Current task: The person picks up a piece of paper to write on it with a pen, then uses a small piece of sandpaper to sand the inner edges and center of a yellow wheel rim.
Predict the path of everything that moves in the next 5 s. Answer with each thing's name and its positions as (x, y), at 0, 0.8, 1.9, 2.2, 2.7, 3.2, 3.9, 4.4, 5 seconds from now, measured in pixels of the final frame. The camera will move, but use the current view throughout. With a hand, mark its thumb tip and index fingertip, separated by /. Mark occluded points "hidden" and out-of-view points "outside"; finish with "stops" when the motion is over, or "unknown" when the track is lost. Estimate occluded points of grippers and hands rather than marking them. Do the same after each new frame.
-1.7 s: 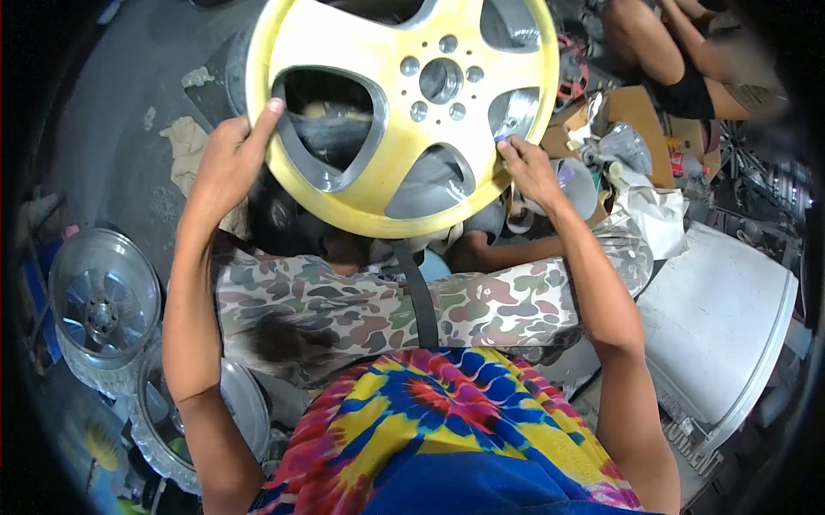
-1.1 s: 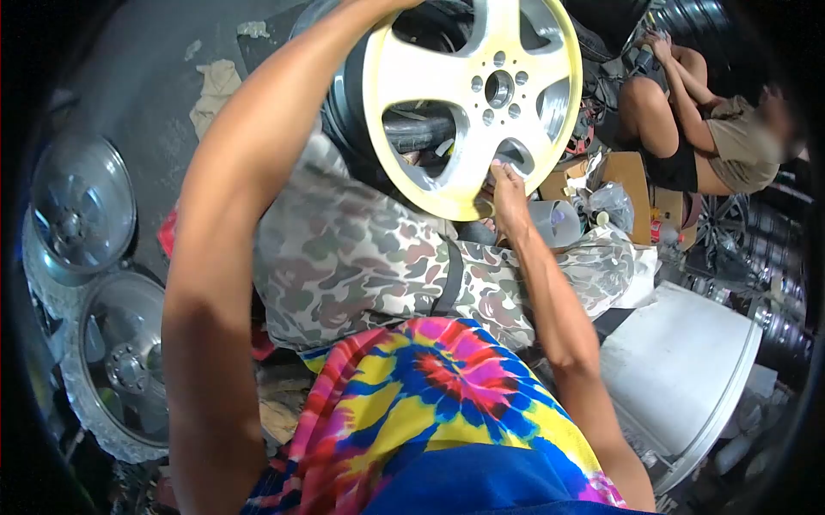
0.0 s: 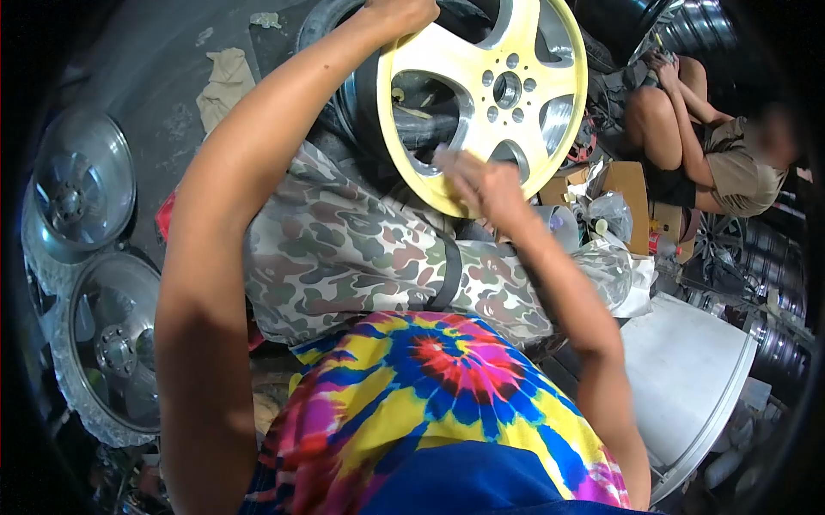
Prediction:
small purple sandpaper piece: (442, 156) (443, 148) (420, 174) (424, 167) (434, 175) (433, 174) (454, 135) (442, 167) (447, 165)
right hand: (454, 179)/(445, 161) (450, 172)/(445, 159) (440, 204)/(422, 174) (447, 198)/(428, 168) (467, 208)/(441, 179) (455, 206)/(438, 179) (470, 162)/(459, 137) (458, 188)/(445, 167) (451, 194)/(447, 169)

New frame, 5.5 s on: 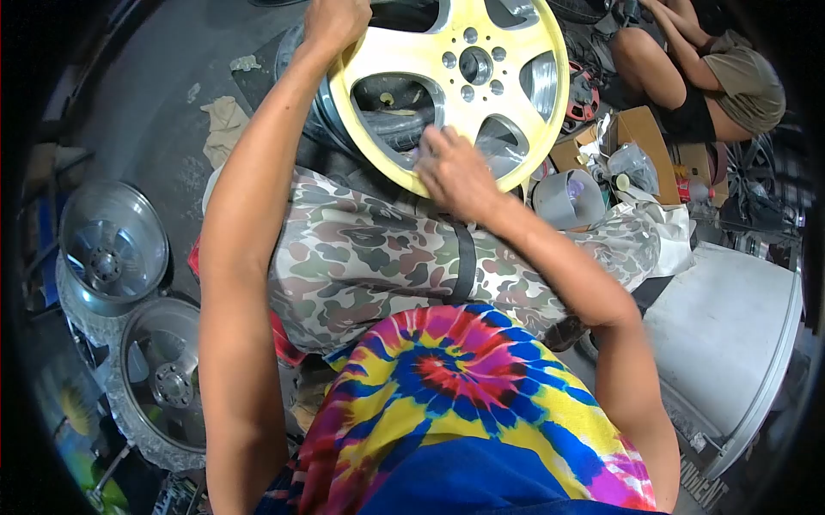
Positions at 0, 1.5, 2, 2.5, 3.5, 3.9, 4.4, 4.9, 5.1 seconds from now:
yellow five-spoke wheel rim: (459, 70) (460, 69) (461, 68) (459, 66) (454, 73) (454, 73) (443, 73) (455, 70) (461, 69)
small purple sandpaper piece: (420, 153) (368, 115) (363, 116) (433, 85) (434, 140) (452, 105) (454, 114) (495, 129) (554, 96)
left hand: outside outside outside outside (409, 43)/(394, 40) (412, 46)/(392, 46) outside outside (332, 37)/(303, 51)
right hand: (425, 171)/(436, 171) (380, 121)/(376, 123) (377, 125)/(377, 131) (446, 82)/(453, 77) (432, 140)/(457, 148) (439, 102)/(460, 118) (437, 111)/(456, 121) (484, 133)/(499, 138) (549, 96)/(559, 101)

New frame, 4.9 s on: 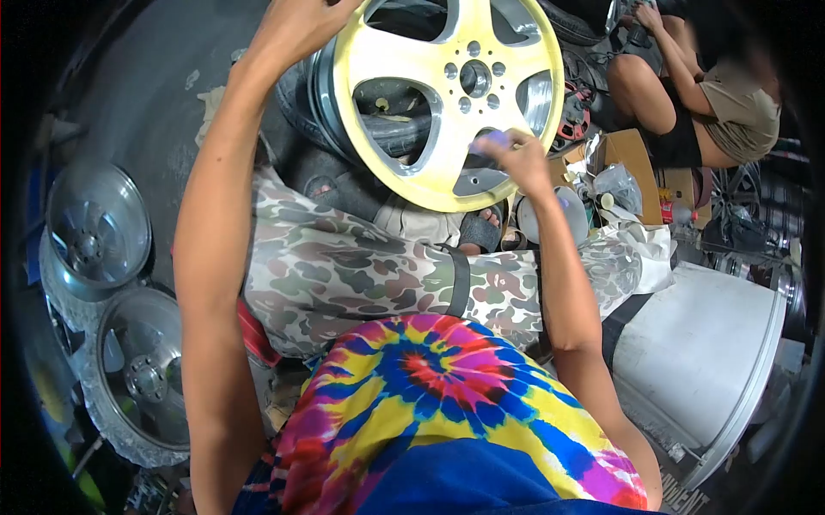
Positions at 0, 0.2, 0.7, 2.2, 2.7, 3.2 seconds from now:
small purple sandpaper piece: (489, 143) (548, 115) (527, 106) (501, 117) (440, 77) (438, 68)
left hand: outside (342, 36)/(311, 48) (370, 116)/(357, 149) (382, 7)/outside outside outside
right hand: (478, 146)/(491, 151) (543, 114)/(553, 119) (524, 103)/(530, 110) (493, 115)/(503, 111) (429, 72)/(444, 87) (432, 63)/(441, 79)

